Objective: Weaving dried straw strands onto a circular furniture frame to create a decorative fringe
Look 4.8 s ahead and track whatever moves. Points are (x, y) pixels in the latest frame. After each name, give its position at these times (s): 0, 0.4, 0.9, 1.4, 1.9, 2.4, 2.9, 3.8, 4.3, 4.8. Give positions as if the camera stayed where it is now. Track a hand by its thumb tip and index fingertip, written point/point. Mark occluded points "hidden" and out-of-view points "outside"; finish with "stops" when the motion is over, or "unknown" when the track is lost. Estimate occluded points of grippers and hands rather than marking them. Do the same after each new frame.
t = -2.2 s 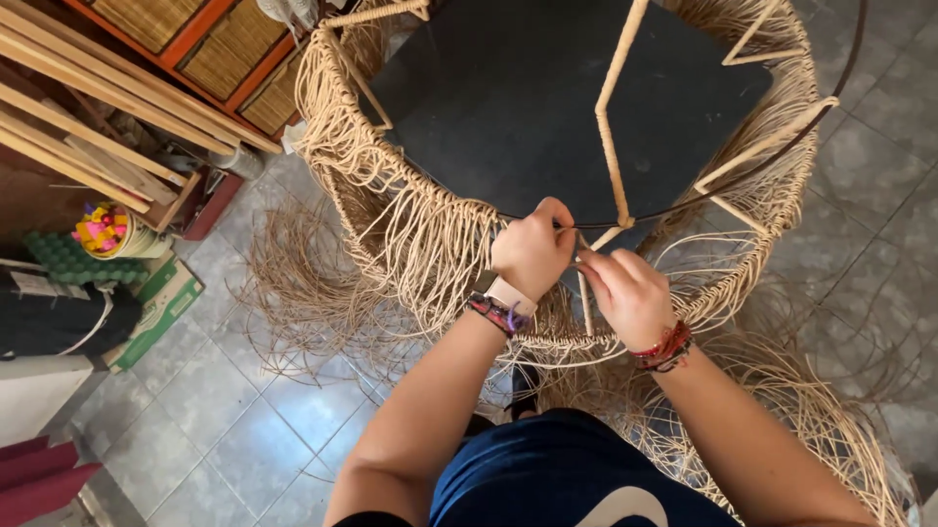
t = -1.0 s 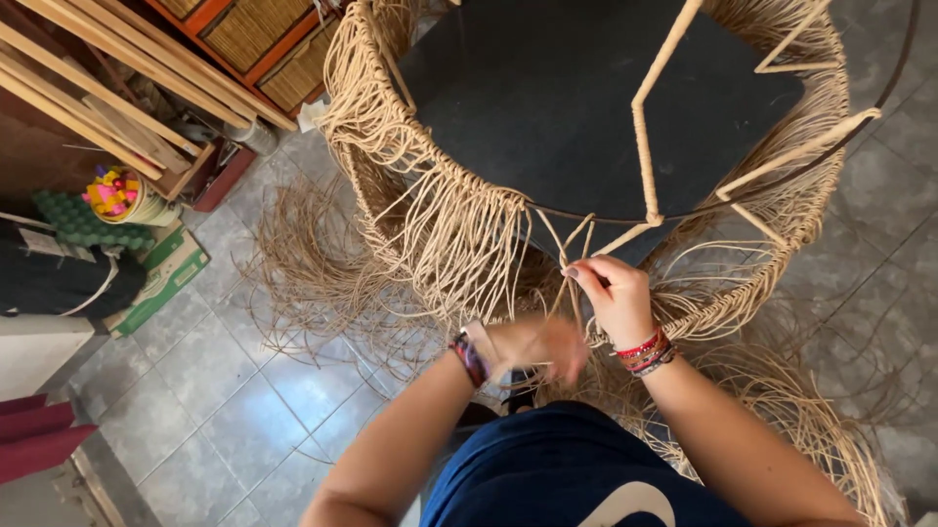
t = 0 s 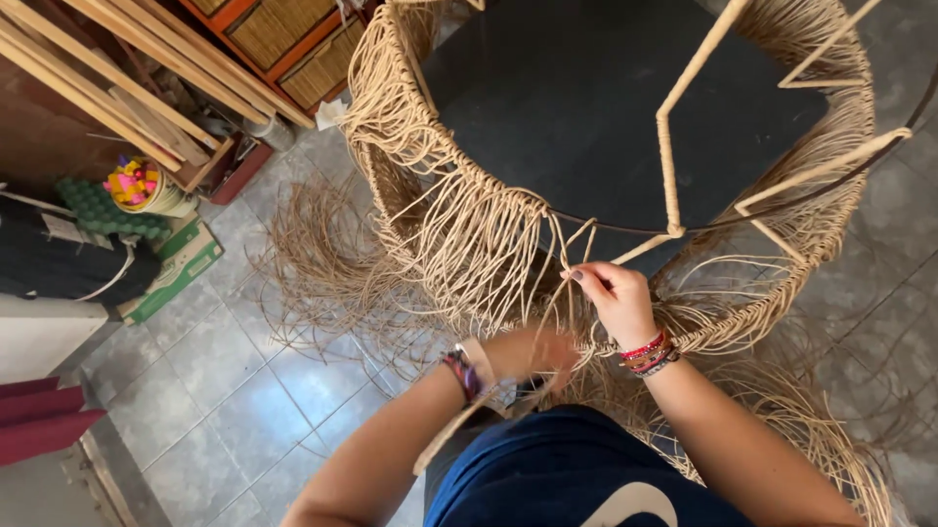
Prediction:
tan straw strand: (566, 277) (559, 278) (556, 274) (560, 272) (559, 276) (559, 274) (563, 269) (568, 226) (565, 236) (562, 261)
left hand: (560, 359)/(567, 375) (564, 330)/(573, 344) (561, 308)/(567, 331) (566, 352)/(563, 364) (527, 378)/(561, 389) (564, 352)/(565, 368) (561, 319)/(552, 291) (562, 162)/(552, 170) (548, 198)/(542, 203) (552, 329)/(573, 321)
right hand: (573, 271)/(567, 272) (569, 270)/(564, 270) (562, 267)/(555, 268) (568, 266)/(560, 267) (568, 268)/(562, 270) (567, 269)/(560, 272) (566, 271)/(557, 279) (581, 281)/(563, 275) (577, 301)/(560, 300) (582, 238)/(581, 217)

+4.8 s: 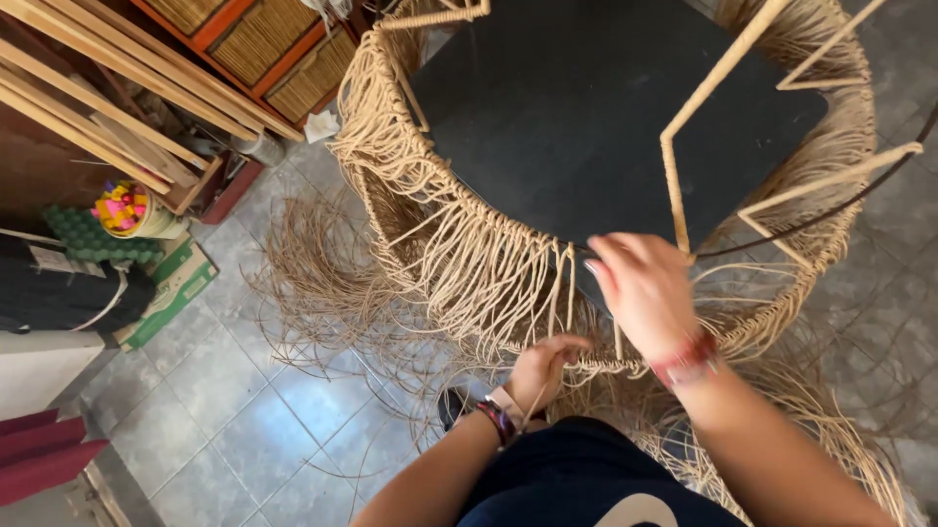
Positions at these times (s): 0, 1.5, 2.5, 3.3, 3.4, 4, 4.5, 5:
left hand: (562, 351)/(584, 343) outside outside outside outside outside outside outside
right hand: (592, 265)/(590, 244) outside outside outside outside outside outside outside

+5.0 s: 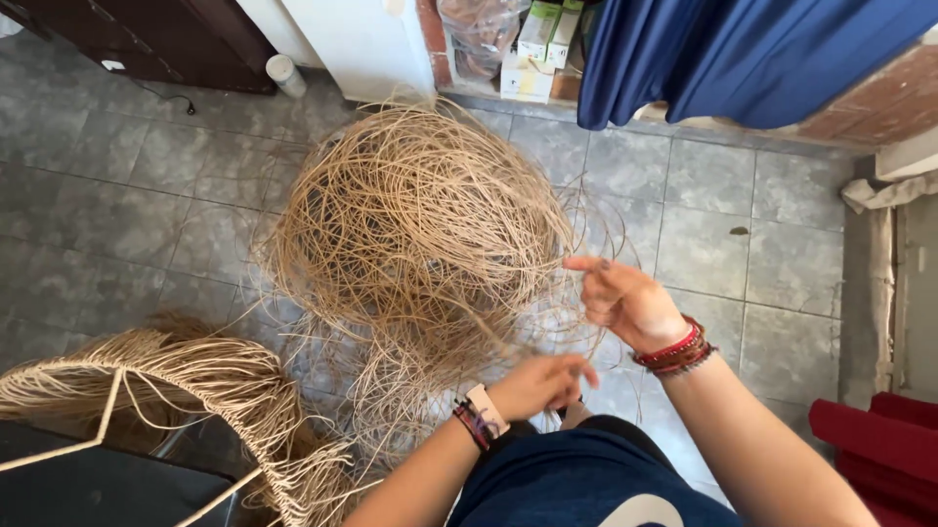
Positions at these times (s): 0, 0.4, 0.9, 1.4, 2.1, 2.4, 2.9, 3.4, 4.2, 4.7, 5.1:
tan straw strand: (591, 348) (501, 336) (542, 274) (546, 355) (558, 321) (623, 264) (591, 300) (571, 323) (593, 289) (518, 328) outside
left hand: (569, 368)/(590, 372) (554, 318)/(575, 321) (537, 278)/(562, 273) (524, 256)/(544, 257) (585, 319)/(595, 341) (547, 312)/(558, 304) (551, 289)/(567, 288) (558, 280)/(580, 277) (524, 325)/(527, 327) (491, 370)/(496, 369) (503, 390)/(454, 358)
right hand: (600, 273)/(568, 279) (595, 305)/(575, 302) (601, 304)/(567, 298) (593, 375)/(585, 377) (598, 291)/(575, 268) (614, 261)/(599, 282) (588, 319)/(579, 347) (581, 350)/(588, 384) (676, 290)/(680, 304) (545, 304)/(547, 303) (492, 349)/(498, 343)

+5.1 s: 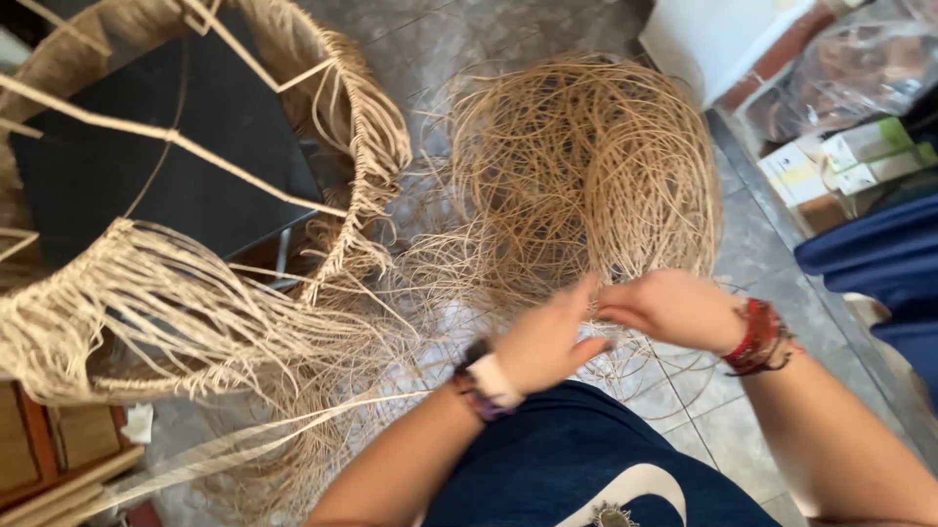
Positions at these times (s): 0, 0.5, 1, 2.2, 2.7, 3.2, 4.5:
tan straw strand: (425, 394) (373, 402) hidden (209, 254) (210, 248) (138, 209) (190, 172)
left hand: (597, 346)/(584, 288) (500, 335)/(488, 291) (354, 342)/(353, 317) (175, 314)/(195, 316) (162, 316)/(167, 308) (163, 260)/(145, 241) (179, 174)/(157, 176)
right hand: (611, 314)/(616, 316) (505, 308)/(523, 307) (350, 324)/(367, 318) (250, 193)/(265, 194) (266, 167)/(256, 186) (158, 133)/(139, 149) (203, 171)/(201, 174)

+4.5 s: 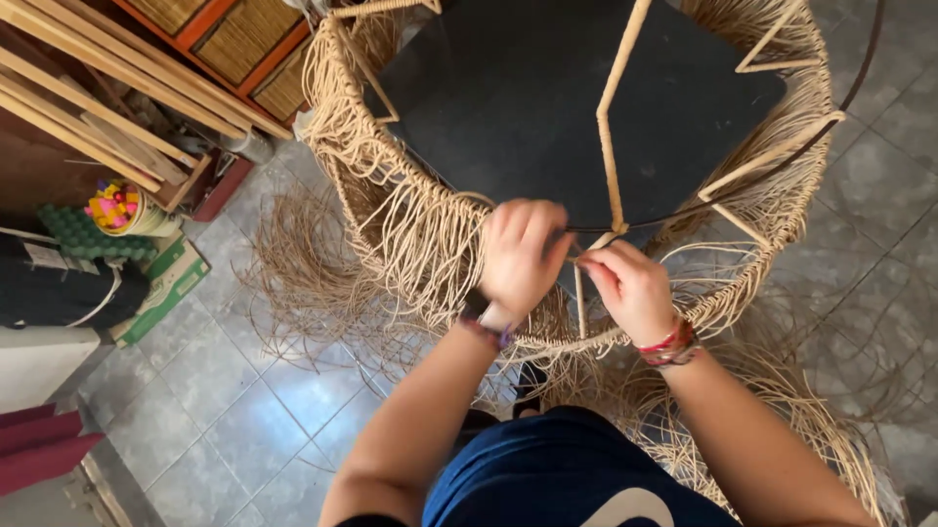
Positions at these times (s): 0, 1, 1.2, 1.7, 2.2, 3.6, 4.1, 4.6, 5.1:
tan straw strand: (575, 255) (541, 275) (540, 277) (527, 276) (527, 270) stops
left hand: (568, 244)/(557, 229) (557, 316)/(565, 329) (551, 356)/(554, 377) (548, 357)/(558, 381) (552, 327)/(557, 336) (550, 329)/(557, 331) (552, 347)/(558, 361) (531, 376)/(525, 401) (533, 295)/(518, 285)
right hand: (582, 265)/(577, 262) (543, 273)/(542, 274) (546, 282)/(542, 276) (540, 276)/(533, 271) (536, 273)/(529, 268) (534, 269)/(529, 265) (533, 271)/(527, 266) (530, 270)/(524, 264) (533, 281)/(527, 277)

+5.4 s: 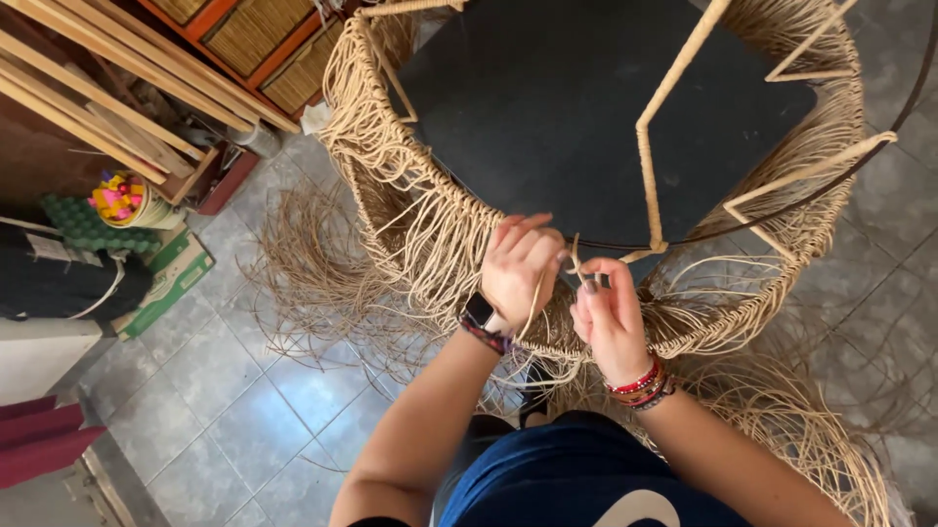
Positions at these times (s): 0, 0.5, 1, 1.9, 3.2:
left hand: (566, 251)/(560, 252) (562, 187)/(562, 200) (561, 172)/(555, 182) (562, 286)/(571, 307) outside
right hand: (588, 287)/(578, 272) (588, 303)/(581, 297) (594, 317)/(584, 311) (581, 251)/(578, 243) outside

